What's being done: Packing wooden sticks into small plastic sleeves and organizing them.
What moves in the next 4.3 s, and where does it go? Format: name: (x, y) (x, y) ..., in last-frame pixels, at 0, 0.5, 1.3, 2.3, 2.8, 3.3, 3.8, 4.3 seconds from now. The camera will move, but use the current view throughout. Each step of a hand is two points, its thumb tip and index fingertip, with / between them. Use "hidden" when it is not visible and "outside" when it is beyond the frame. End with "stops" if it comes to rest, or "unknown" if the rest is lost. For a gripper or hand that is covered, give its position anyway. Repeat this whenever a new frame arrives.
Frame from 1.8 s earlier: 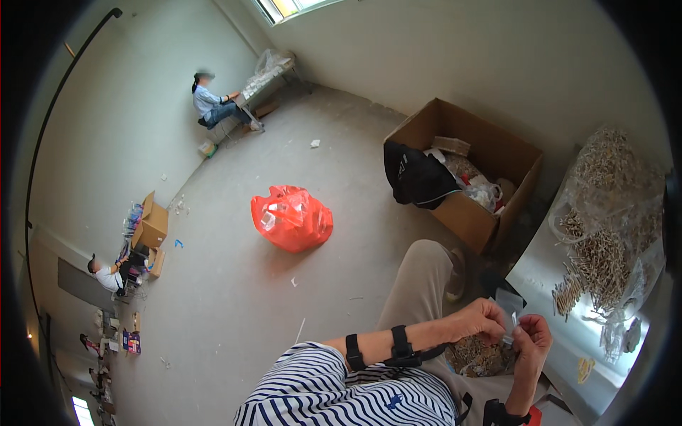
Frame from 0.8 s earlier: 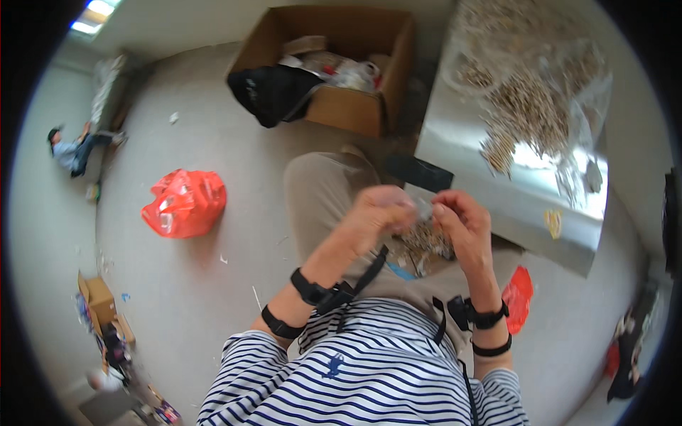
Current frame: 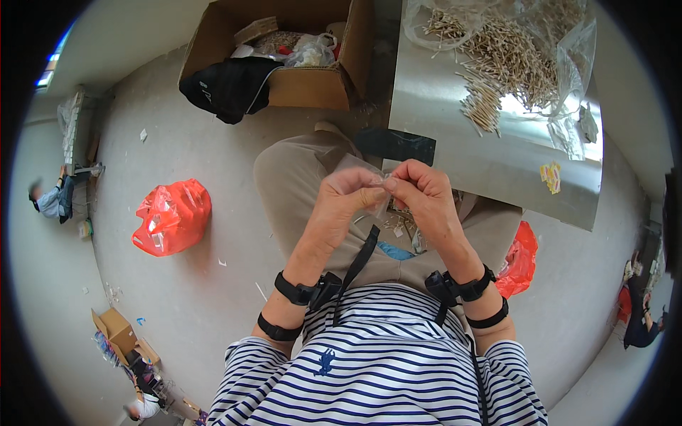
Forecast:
small clear plastic zip bag: (364, 179) (381, 181) (376, 168) (360, 174) (362, 179) (362, 168) (358, 171) (352, 160)
left hand: (380, 188)/(382, 184) (394, 181)/(389, 187) (401, 182)/(402, 183) (379, 170)/(381, 177) (386, 187)/(382, 188) (391, 189)/(391, 190) (380, 177)/(381, 195) (373, 175)/(378, 183)
right hand: (389, 181)/(393, 189) (401, 176)/(403, 187) (408, 177)/(413, 187) (392, 167)/(391, 172) (398, 174)/(399, 176) (399, 172)/(404, 182) (406, 164)/(397, 183) (393, 164)/(391, 178)

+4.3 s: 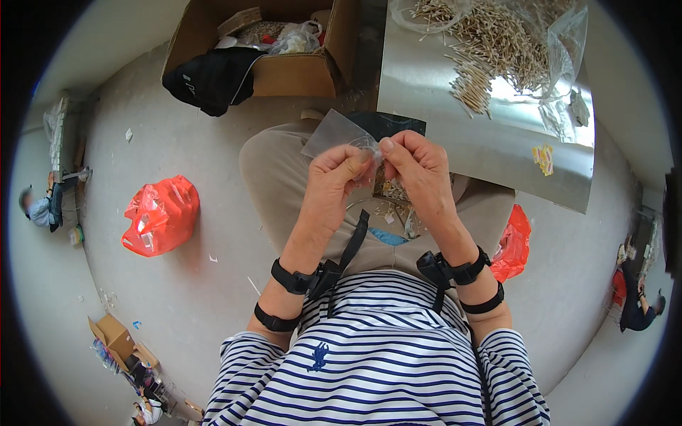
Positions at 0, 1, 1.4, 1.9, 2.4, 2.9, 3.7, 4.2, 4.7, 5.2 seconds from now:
small clear plastic zip bag: (340, 140) (321, 132) (316, 128) (322, 124) stops
left hand: (362, 155)/(367, 162) (336, 137)/(336, 141) (322, 123)/(321, 128) (330, 120)/(331, 124) (332, 121)/(333, 125) (335, 122)/(333, 124) (335, 125)/(329, 121) (341, 127)/(332, 120) stops
right hand: (383, 142)/(381, 157) (385, 143)/(390, 138) (384, 153)/(388, 123) (380, 157)/(386, 125) (380, 157)/(386, 124) (380, 157)/(386, 123) (379, 155)/(385, 121) (379, 155)/(384, 121) (379, 154)/(384, 122) (365, 121)/(368, 114)

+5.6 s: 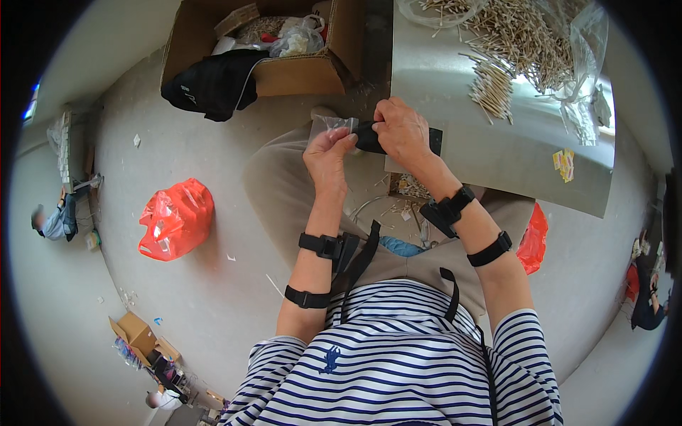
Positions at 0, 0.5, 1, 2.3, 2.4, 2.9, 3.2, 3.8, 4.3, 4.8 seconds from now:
small clear plastic zip bag: (332, 129) (332, 130) (331, 133) (353, 132) (353, 131) (360, 128) (358, 127) (363, 126) (359, 127) (356, 122)
left hand: (354, 138)/(346, 129) (347, 133)/(344, 130) (344, 130)/(344, 132) (371, 136)/(362, 132) (368, 134)/(359, 132) (371, 132)/(361, 130) (346, 125)/(342, 126) (344, 111)/(340, 112) (336, 110)/(332, 114) (336, 133)/(328, 131)
right hand: (377, 126)/(379, 120) (377, 125)/(379, 121) (374, 125)/(379, 121) (408, 151)/(407, 136) (410, 155)/(409, 138) (400, 158)/(403, 132) (387, 159)/(391, 126) (386, 159)/(392, 125) (377, 158)/(385, 121) (386, 154)/(392, 119)

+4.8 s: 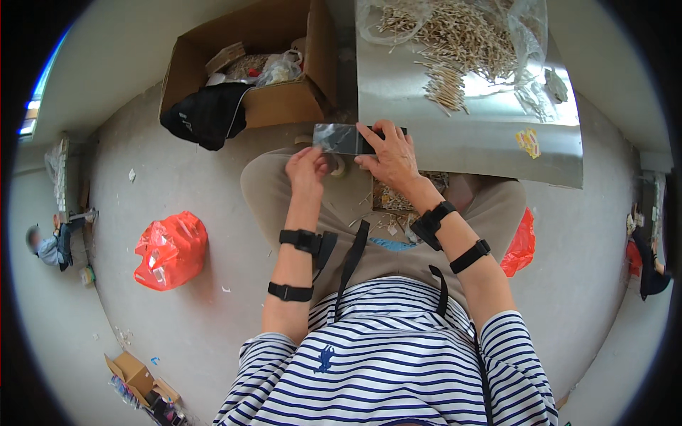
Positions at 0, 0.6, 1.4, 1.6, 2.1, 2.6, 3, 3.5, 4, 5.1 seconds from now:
left hand: (317, 148)/(310, 147) (370, 186)/(358, 148) (342, 152)/(342, 160) (345, 150)/(341, 157) (350, 146)/(345, 154) (348, 139)/(348, 148) (333, 120)/(332, 126) (331, 129)/(325, 129) (299, 148)/(288, 147) (306, 226)/(273, 197)
right hand: (362, 159)/(364, 127) (405, 151)/(407, 138) (380, 164)/(379, 138) (376, 168)/(377, 141) (374, 164)/(375, 134) (365, 170)/(366, 133) (364, 174)/(369, 129) (364, 174)/(369, 128) (362, 171)/(366, 125) (480, 216)/(500, 195)

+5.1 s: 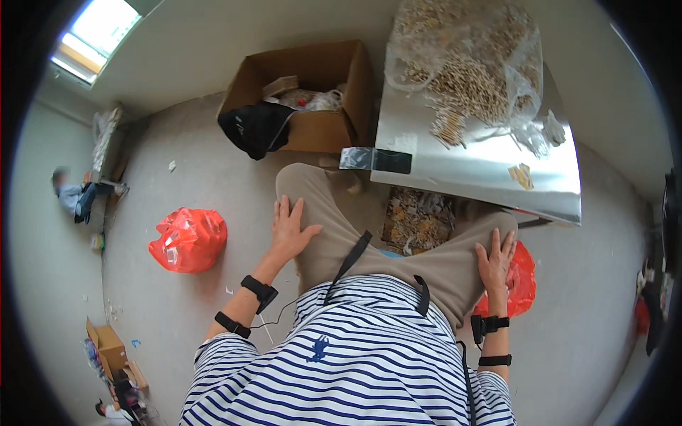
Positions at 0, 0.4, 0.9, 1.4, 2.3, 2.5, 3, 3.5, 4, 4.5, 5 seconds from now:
small bunch of wooden cotton swabs: hidden hidden (422, 165) (421, 168) (419, 172) (419, 172) (415, 171) (411, 170) stops
small bunch of wooden cotton swabs: hidden hidden hidden (444, 145) (428, 156) (424, 158) (408, 162) stops
left hand: (320, 227)/(299, 198) (397, 210)/(392, 175) (416, 208)/(418, 170) (415, 211)/(420, 174) (410, 214)/(416, 174) (409, 214)/(416, 175) (409, 213)/(417, 175) (407, 210)/(411, 170) (406, 212)/(400, 158) (404, 214)/(398, 162) (398, 207)/(401, 161)
right hand: (478, 248)/(498, 229) (468, 202)/(473, 192) (429, 170)/(429, 167) (433, 162)/(436, 160) (440, 156)/(442, 154) (434, 161)/(433, 160) (419, 172)/(417, 168) (410, 203)/(419, 166) (410, 207)/(419, 166) (408, 209)/(418, 166) (403, 207)/(415, 162)

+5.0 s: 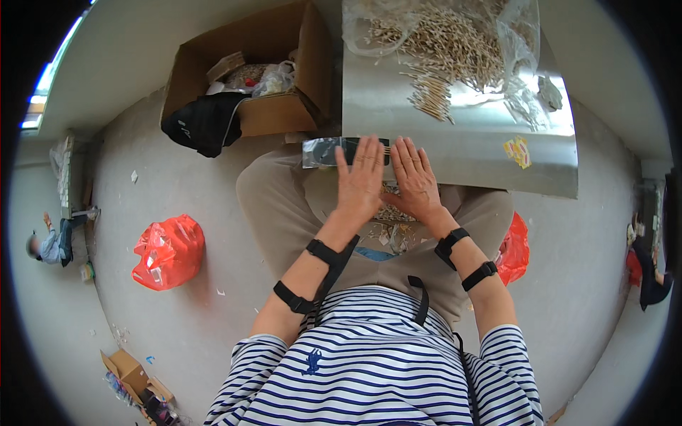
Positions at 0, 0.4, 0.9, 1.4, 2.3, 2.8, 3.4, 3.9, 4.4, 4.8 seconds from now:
small bunch of wooden cotton swabs: (386, 153) (390, 154) (396, 156) (401, 157) (401, 157) (401, 158) (401, 158) (401, 157) hidden hidden
small bunch of wooden cotton swabs: (386, 148) (390, 150) (396, 152) (401, 154) (401, 153) (401, 154) (401, 155) (401, 154) hidden hidden
small bunch of wooden cotton swabs: hidden hidden hidden (432, 118) (409, 120) (398, 133) (401, 150) (402, 149) hidden hidden
small bunch of wooden cotton swabs: hidden hidden hidden hidden hidden (411, 119) (411, 121) (410, 117) (391, 144) (390, 144)
left hand: (379, 196)/(378, 146) (401, 181)/(400, 153) (396, 178)/(394, 148) (387, 189)/(392, 153) (387, 188)/(392, 153) unknown
right hand: (385, 196)/(394, 145) (401, 190)/(407, 151) (415, 175)/(418, 137) (425, 128)/(457, 108) (420, 129)/(419, 126) (410, 138)/(406, 135) (422, 131)/(422, 130) (416, 126)/(418, 125) (400, 152)/(401, 149) (395, 184)/(400, 149)

